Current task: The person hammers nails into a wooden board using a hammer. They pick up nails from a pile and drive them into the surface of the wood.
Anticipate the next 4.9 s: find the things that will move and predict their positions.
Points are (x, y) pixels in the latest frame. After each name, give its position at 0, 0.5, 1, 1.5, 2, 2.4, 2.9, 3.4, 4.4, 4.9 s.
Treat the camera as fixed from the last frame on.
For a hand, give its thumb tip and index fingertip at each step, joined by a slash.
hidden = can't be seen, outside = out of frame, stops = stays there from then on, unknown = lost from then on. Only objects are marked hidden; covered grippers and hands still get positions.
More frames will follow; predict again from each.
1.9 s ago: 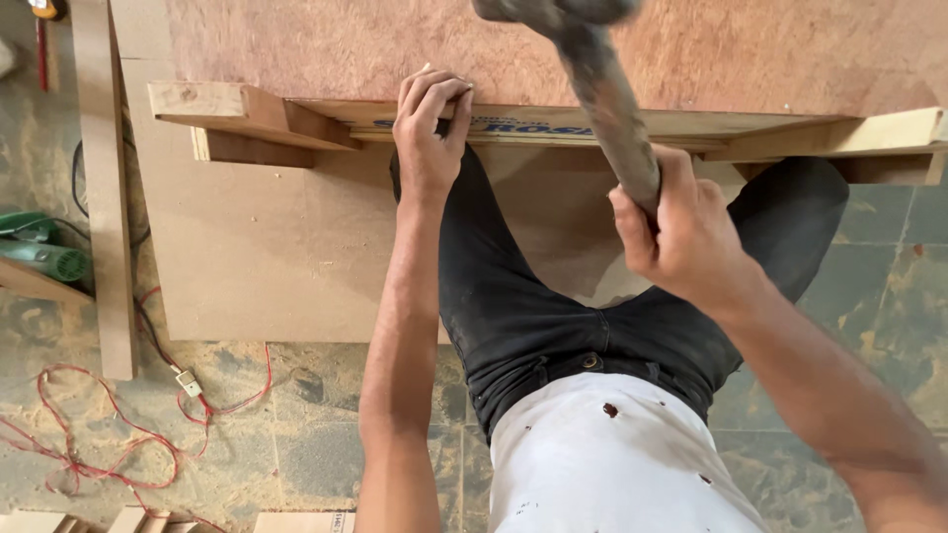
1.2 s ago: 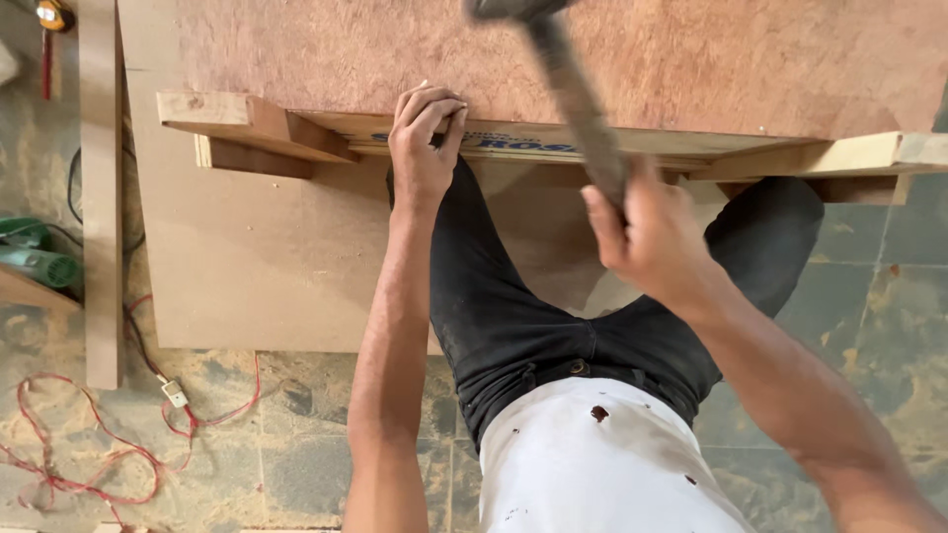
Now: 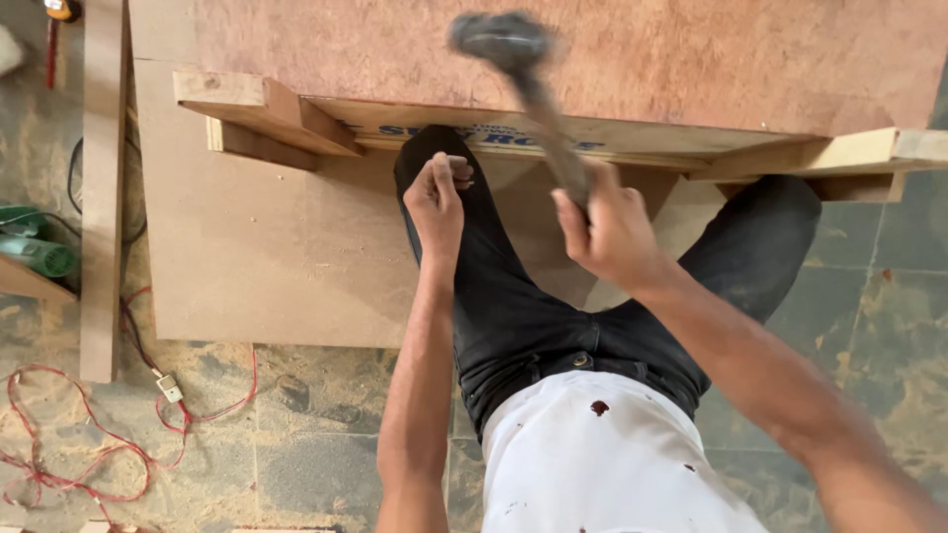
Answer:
ball-peen hammer with wooden handle: (551, 136) (539, 149) (526, 149) (561, 132) outside outside (678, 25) (671, 40) (665, 23) (430, 81)
left hand: (444, 158)/(465, 163) (453, 157)/(461, 153) (451, 156)/(458, 149) (459, 153)/(463, 145) outside outside (379, 100)/(373, 87) (356, 86)/(354, 79) stops
right hand: (562, 198)/(577, 179) (556, 198)/(574, 175) (548, 204)/(564, 179) (568, 174)/(583, 161) (666, 7)/(665, 16) (661, 18)/(661, 27) (658, 20)/(661, 24) (660, 19)/(660, 27) (641, 27)/(643, 35) (486, 149)/(493, 106)

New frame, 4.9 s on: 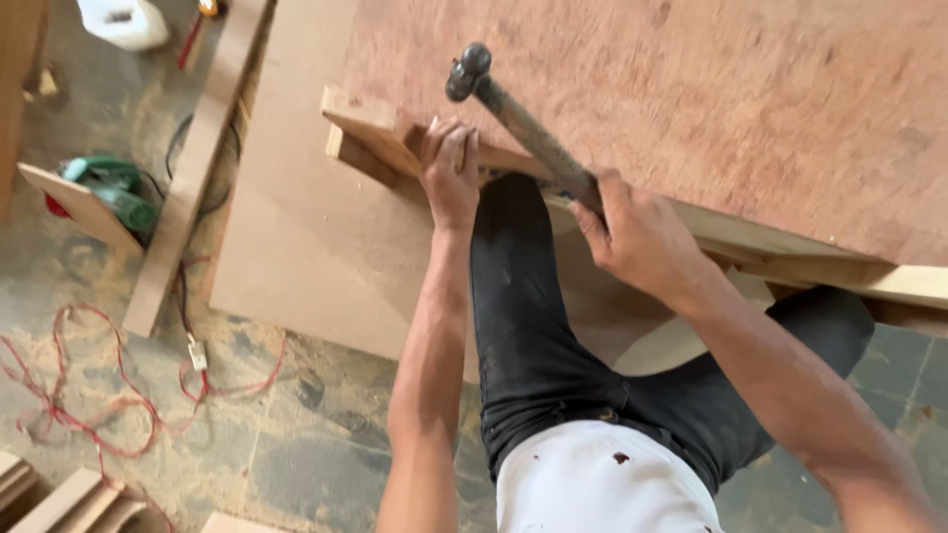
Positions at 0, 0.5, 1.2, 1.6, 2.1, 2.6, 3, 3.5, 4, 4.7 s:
ball-peen hammer with wooden handle: (542, 148) (534, 165) (610, 136) (561, 158) (561, 160) (531, 177) (535, 165) (577, 167) (531, 177) (679, 202)
left hand: (473, 135)/(467, 131) (471, 140)/(466, 136) (470, 155)/(467, 149) (463, 212)/(462, 207) (458, 217)/(462, 225) (458, 221)/(474, 239) (460, 216)/(454, 209) (463, 217)/(456, 207) (456, 183)/(437, 163) (461, 150)/(423, 130)
right hand: (577, 214)/(592, 179) (564, 219)/(581, 191) (589, 216)/(612, 200) (566, 229)/(586, 204) (563, 225)/(584, 208) (564, 232)/(579, 207) (564, 225)/(581, 199) (565, 230)/(583, 201) (549, 232)/(562, 206) (660, 250)/(662, 245)

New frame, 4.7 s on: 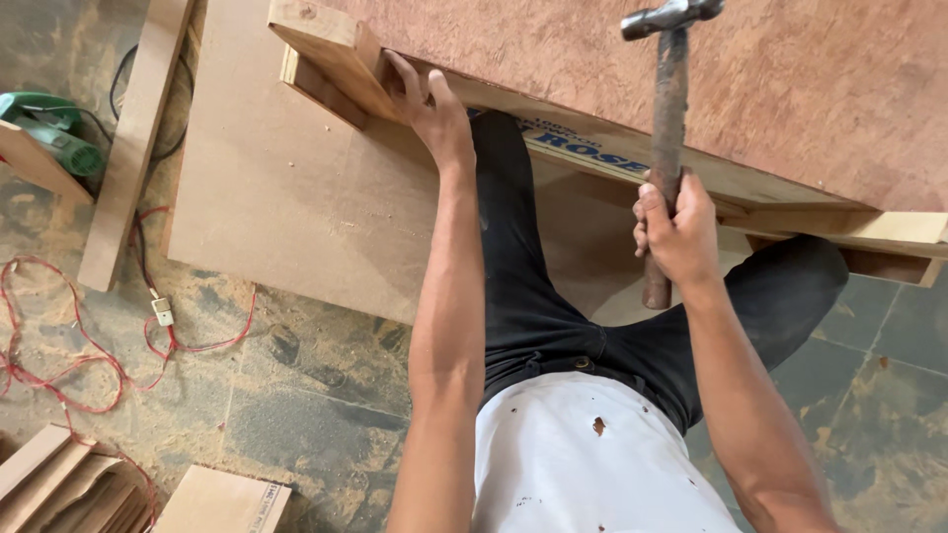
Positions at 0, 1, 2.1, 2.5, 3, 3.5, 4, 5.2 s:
ball-peen hammer with wooden handle: (668, 133) (722, 172) outside outside outside outside outside (811, 214)
left hand: (434, 74)/(390, 49) (618, 150)/(567, 107) (881, 245)/(835, 200) (867, 244)/(860, 213) (829, 248)/(842, 211) (865, 274)/(883, 215) (846, 270)/(848, 211) (455, 106)/(397, 52)
right hand: (644, 186)/(647, 182) (690, 208)/(692, 204) (939, 358)/(933, 351) (940, 359)/(937, 349) (923, 347)/(918, 337) (917, 354)/(911, 344) (919, 357)/(916, 345) (765, 259)/(764, 250)

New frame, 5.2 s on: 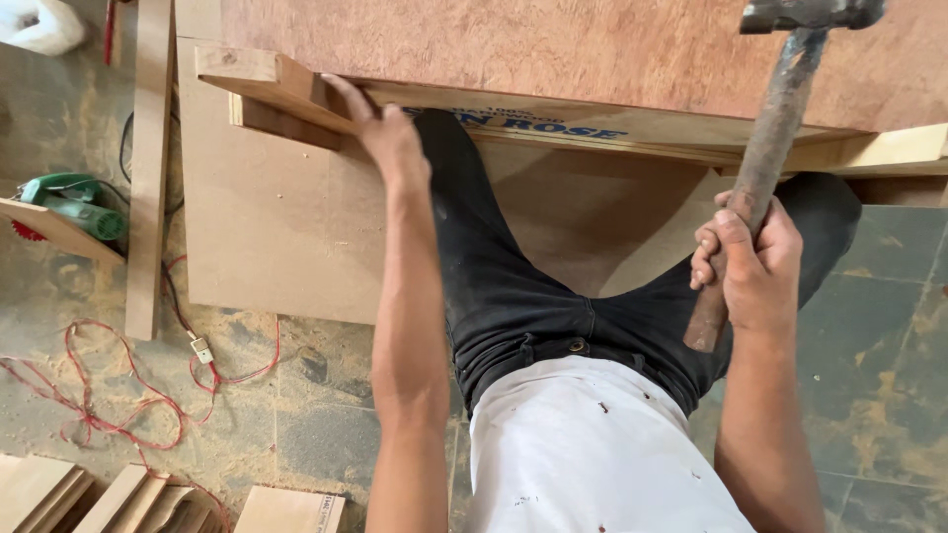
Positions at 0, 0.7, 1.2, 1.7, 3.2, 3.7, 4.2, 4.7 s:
ball-peen hammer with wooden handle: (763, 155) (762, 147) (749, 133) (723, 130) (775, 192) outside outside hidden
left hand: (396, 114)/(328, 73) (569, 150)/(540, 89) (615, 146)/(648, 97) (589, 113)/(603, 53) unknown
right hand: (722, 212)/(722, 203) (721, 202)/(720, 194) (711, 188)/(711, 181) (698, 151)/(689, 163) (650, 222)/(683, 281) outside outside unknown

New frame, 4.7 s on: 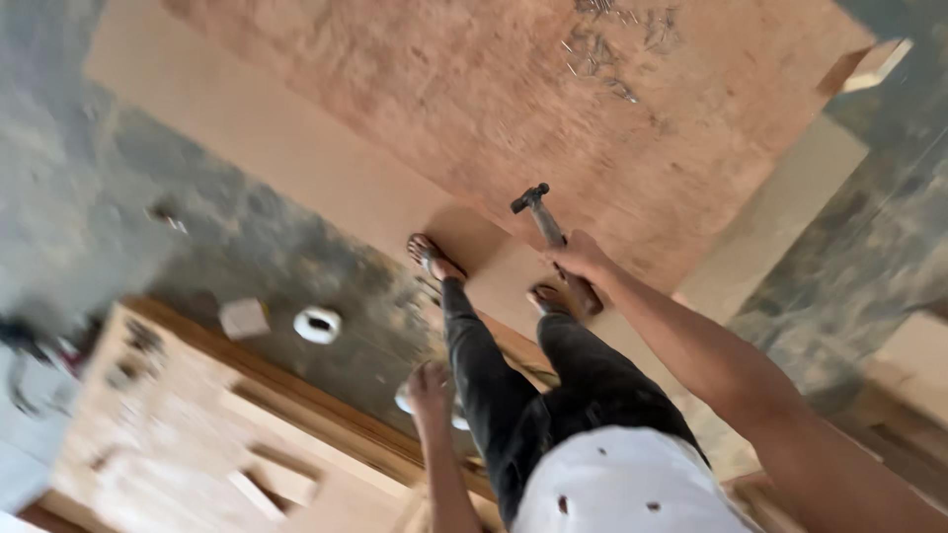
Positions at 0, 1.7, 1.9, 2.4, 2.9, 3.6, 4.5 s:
ball-peen hammer with wooden handle: (554, 240) (376, 84) (388, 72) (368, 69) (305, 84) (108, 13) outside
pile of loose steel nails: (610, 41) hidden (571, 47) (569, 43) (444, 24) outside outside
left hand: (438, 361)/(439, 355) (398, 108)/(397, 102) (409, 97)/(410, 92) (390, 97)/(391, 87) (325, 90)/(326, 90) (116, 3)/(126, 7) outside

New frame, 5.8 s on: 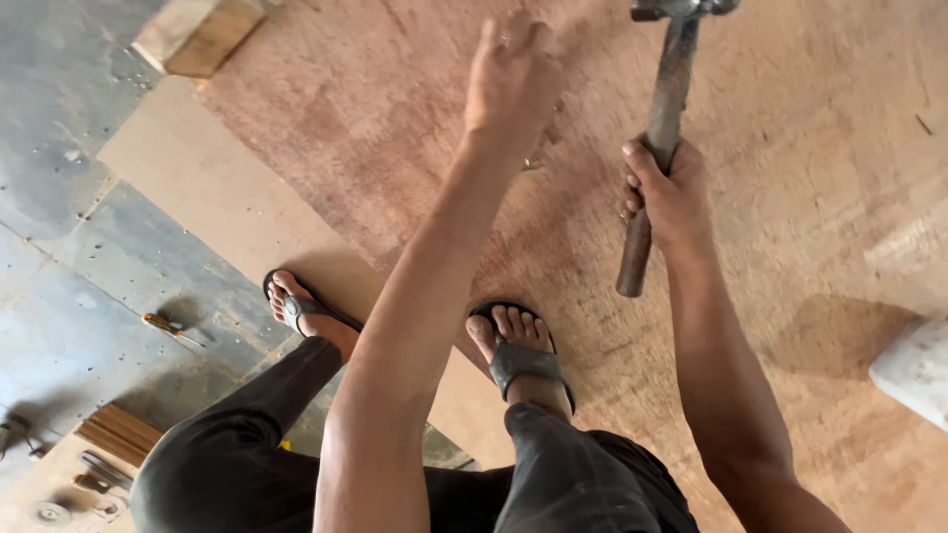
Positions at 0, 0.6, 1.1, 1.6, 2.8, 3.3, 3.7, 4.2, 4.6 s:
ball-peen hammer with wooden handle: (662, 130) (604, 132) (419, 185) (413, 187) (415, 192) (260, 117) (274, 124) (286, 124) (281, 109)
single steel nail: hidden hidden hidden (309, 196) (201, 90) (201, 91) (207, 100) (208, 98) (211, 91)
left hand: (528, 92)/(537, 65) (537, 141)/(532, 113) (296, 194)/(312, 194) (297, 200)/(292, 209) (190, 104)/(180, 96) (194, 107)/(183, 98) (197, 107)/(186, 100) (200, 108)/(193, 102) (277, 163)/(237, 167)
right hand: (630, 146)/(637, 153) (575, 159)/(583, 164) (415, 213)/(416, 190) (398, 205)/(400, 201) (412, 222)/(420, 212) (312, 170)/(322, 135) (315, 158)/(328, 138) (327, 159)/(339, 136) (307, 187)/(316, 168)

